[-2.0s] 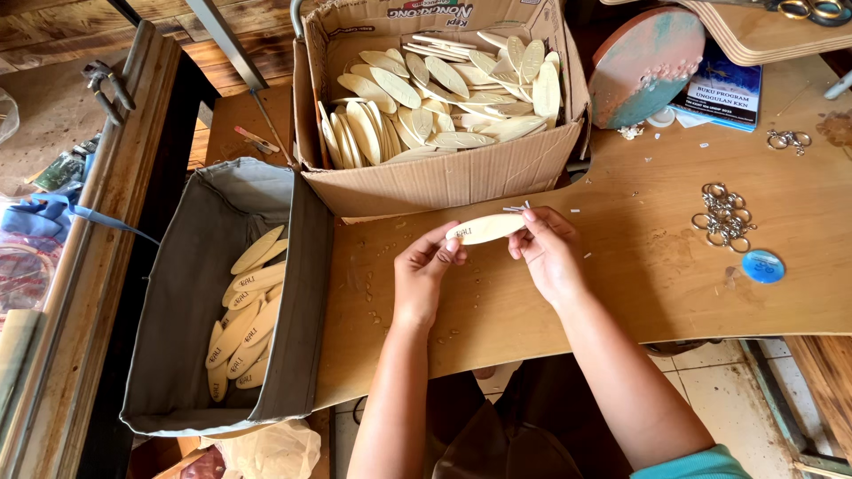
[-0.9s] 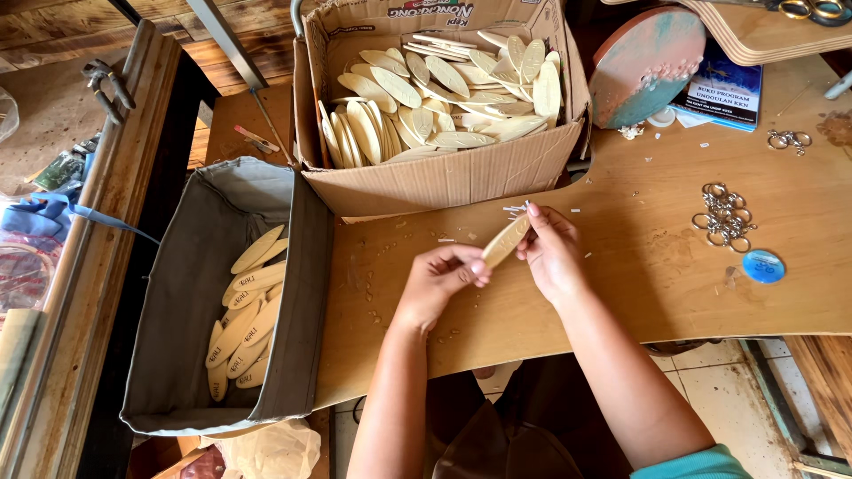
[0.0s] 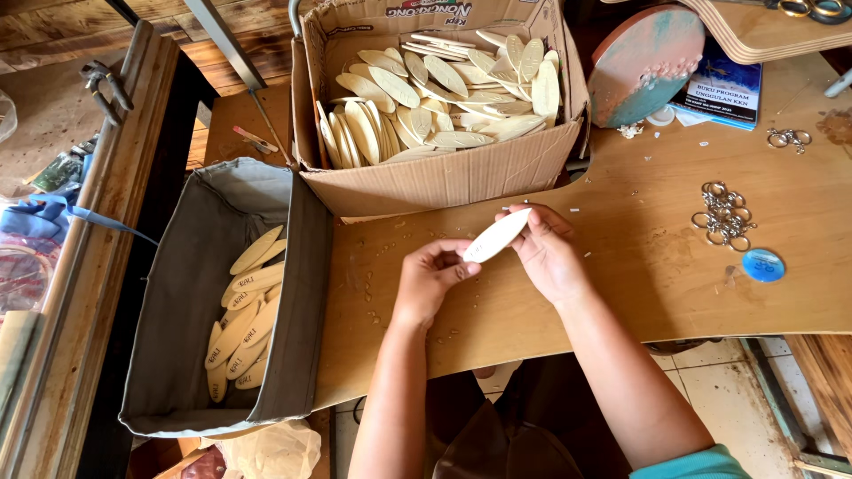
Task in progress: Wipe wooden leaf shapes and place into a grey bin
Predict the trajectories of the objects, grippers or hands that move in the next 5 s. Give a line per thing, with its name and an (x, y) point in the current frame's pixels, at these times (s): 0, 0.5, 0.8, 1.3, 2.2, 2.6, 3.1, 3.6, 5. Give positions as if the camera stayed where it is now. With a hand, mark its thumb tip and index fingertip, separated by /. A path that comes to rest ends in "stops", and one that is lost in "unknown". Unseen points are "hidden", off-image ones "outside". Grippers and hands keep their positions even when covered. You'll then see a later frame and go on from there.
wooden leaf shape with dark lettering: (497, 236) (477, 232) (480, 232) (483, 230) (439, 137) (395, 182) (257, 303) stops
wooden leaf shape with dark lettering: (446, 76) (446, 76) (446, 76) (446, 76) (446, 76) (446, 76) (446, 76) (446, 76) (454, 156)
left hand: (484, 267)/(472, 241) (440, 241)/(445, 226) (440, 239)/(450, 226) (441, 241)/(449, 227) (587, 196)/(579, 203) (624, 204)/(615, 212) (555, 199)/(549, 201) (450, 217)/(445, 239) (439, 234)/(443, 239)
right hand: (534, 215)/(514, 206) (526, 235)/(508, 218) (530, 234)/(513, 219) (529, 224)/(515, 211) (472, 116)/(470, 105) (407, 132)/(406, 122) (399, 146)/(389, 148) (502, 93)/(492, 87) (480, 173)/(472, 167)

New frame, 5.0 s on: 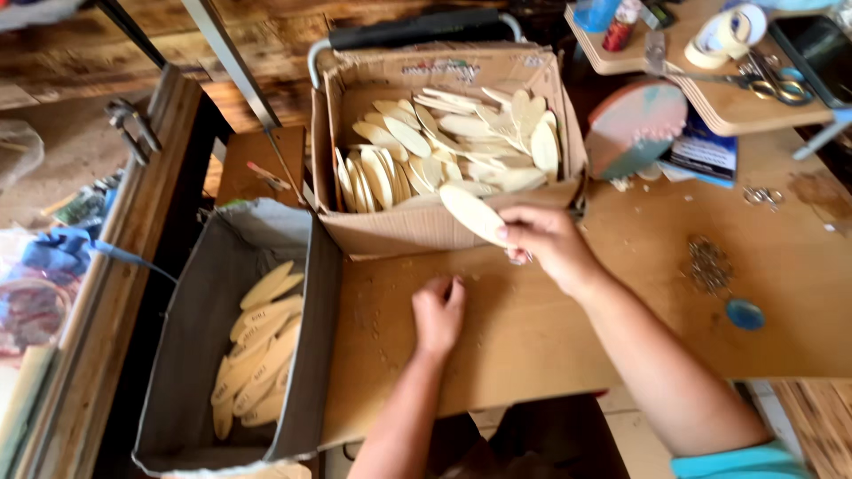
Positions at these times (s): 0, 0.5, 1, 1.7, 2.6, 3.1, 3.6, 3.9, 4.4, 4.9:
wooden leaf shape with dark lettering: (475, 216) (477, 305) (494, 313) stops
left hand: (455, 282)/(459, 287) (435, 267)/(459, 275) (462, 284)/(460, 274) (466, 287)/(473, 285) stops
right hand: (500, 232)/(491, 224) (502, 296)/(495, 284) (506, 297)/(502, 275) (498, 305)/(502, 275) (500, 299)/(502, 281) (506, 292)/(503, 282) (494, 304)/(499, 287) (495, 304)/(499, 286) (513, 282)/(503, 290) (498, 303)/(500, 283)

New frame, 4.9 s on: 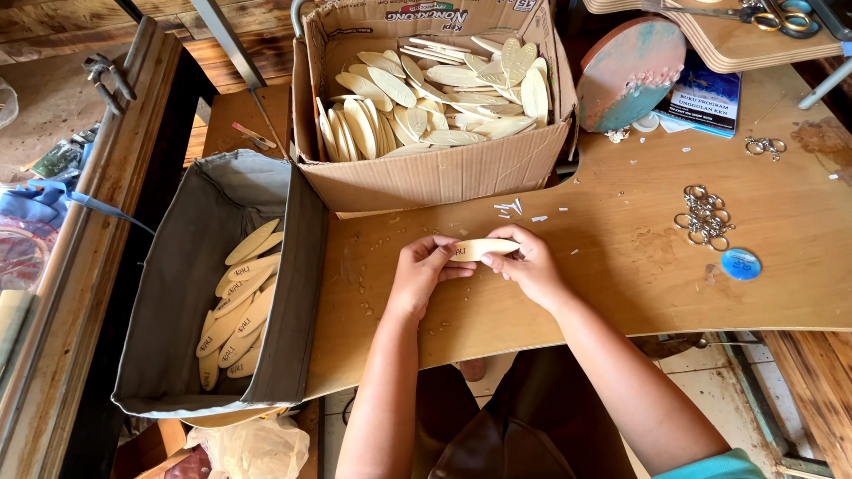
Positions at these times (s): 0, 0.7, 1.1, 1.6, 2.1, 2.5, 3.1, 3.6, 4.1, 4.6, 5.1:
left hand: (453, 245)/(463, 242) (472, 249)/(471, 246) (461, 239)/(466, 252) (477, 262)/(466, 247) (463, 250)/(466, 248) (466, 250)/(467, 247) (458, 240)/(465, 251) stops
right hand: (484, 258)/(486, 240) (493, 243)/(483, 241) (490, 244)/(482, 245) (493, 243)/(485, 243) (493, 243)/(485, 242) (493, 242)/(485, 241) (485, 254)/(485, 250) (500, 234)/(487, 246) (484, 256)/(485, 252) (500, 233)/(486, 244) (486, 253)/(481, 249)

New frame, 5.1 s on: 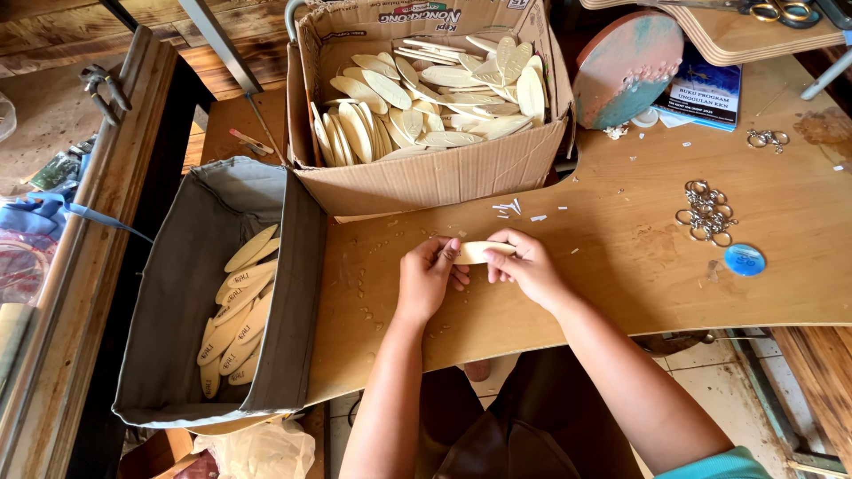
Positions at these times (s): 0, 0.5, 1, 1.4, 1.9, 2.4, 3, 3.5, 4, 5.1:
wooden leaf shape with dark lettering: (478, 251) (476, 251) (476, 250) (475, 249) (472, 225) (473, 222) (472, 223) (473, 222) (476, 222) (482, 221)
left hand: (455, 240)/(463, 248) (453, 239)/(462, 247) (452, 238)/(460, 245) (452, 238)/(461, 245) (453, 216)/(459, 227) (454, 209)/(462, 220) (437, 198)/(468, 217) (439, 198)/(470, 218) (464, 212)/(472, 220) (458, 206)/(475, 226)
right hand: (486, 254)/(481, 250) (490, 244)/(483, 249) (495, 238)/(483, 245) (489, 243)/(480, 242) (484, 218)/(478, 219) (479, 217)/(477, 216) (478, 217)/(476, 217) (472, 224)/(476, 218) (486, 212)/(480, 216) (478, 222)/(486, 214)

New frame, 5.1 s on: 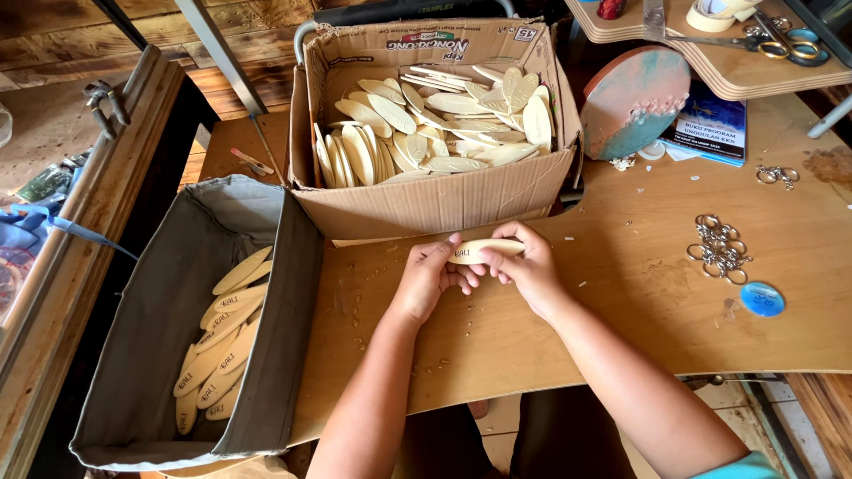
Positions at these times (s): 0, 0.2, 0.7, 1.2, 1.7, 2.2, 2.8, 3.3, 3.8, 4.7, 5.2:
left hand: (460, 236)/(478, 257) (463, 238)/(481, 253) (489, 286)/(493, 250) (494, 285)/(496, 250) (465, 245)/(483, 241) (457, 240)/(472, 246) (461, 245)/(473, 251) (460, 241)/(471, 249) (465, 243)/(476, 250) (456, 233)/(470, 247) (455, 234)/(469, 247)
right hand: (481, 253)/(489, 244) (511, 223)/(496, 232) (482, 258)/(501, 220) (484, 251)/(497, 220) (527, 220)/(505, 223) (480, 258)/(479, 241) (494, 238)/(480, 243) (474, 269)/(477, 244) (490, 243)/(481, 245) (480, 257)/(473, 241) (498, 241)/(472, 239)

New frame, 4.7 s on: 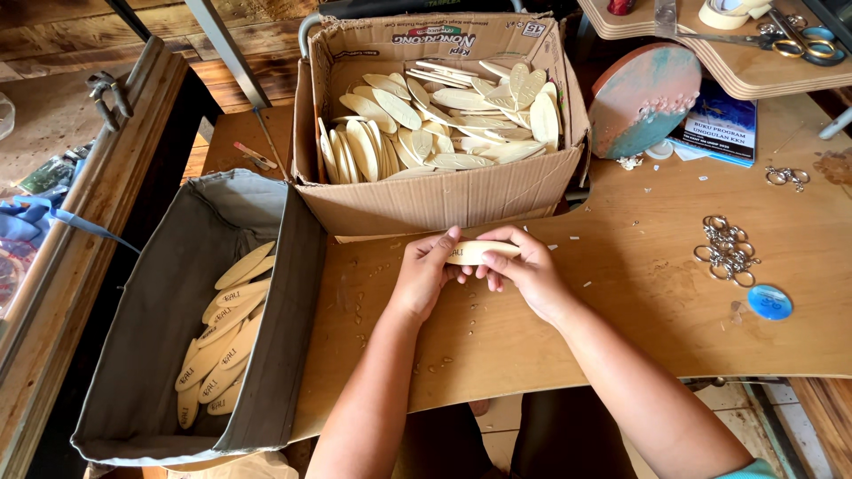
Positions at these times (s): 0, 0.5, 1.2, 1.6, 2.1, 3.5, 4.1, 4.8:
left hand: (461, 230)/(475, 244) (460, 231)/(474, 244) (484, 249)/(483, 245) (465, 231)/(478, 244) (453, 227)/(474, 245) (474, 250)/(479, 249) (474, 249)/(480, 253) (468, 246)/(475, 250)
right hand: (485, 254)/(478, 238) (503, 238)/(477, 236) (500, 245)/(484, 231) (500, 245)/(485, 232) (501, 245)/(485, 233) (470, 269)/(496, 214) (501, 238)/(504, 204) (517, 226)/(501, 217)

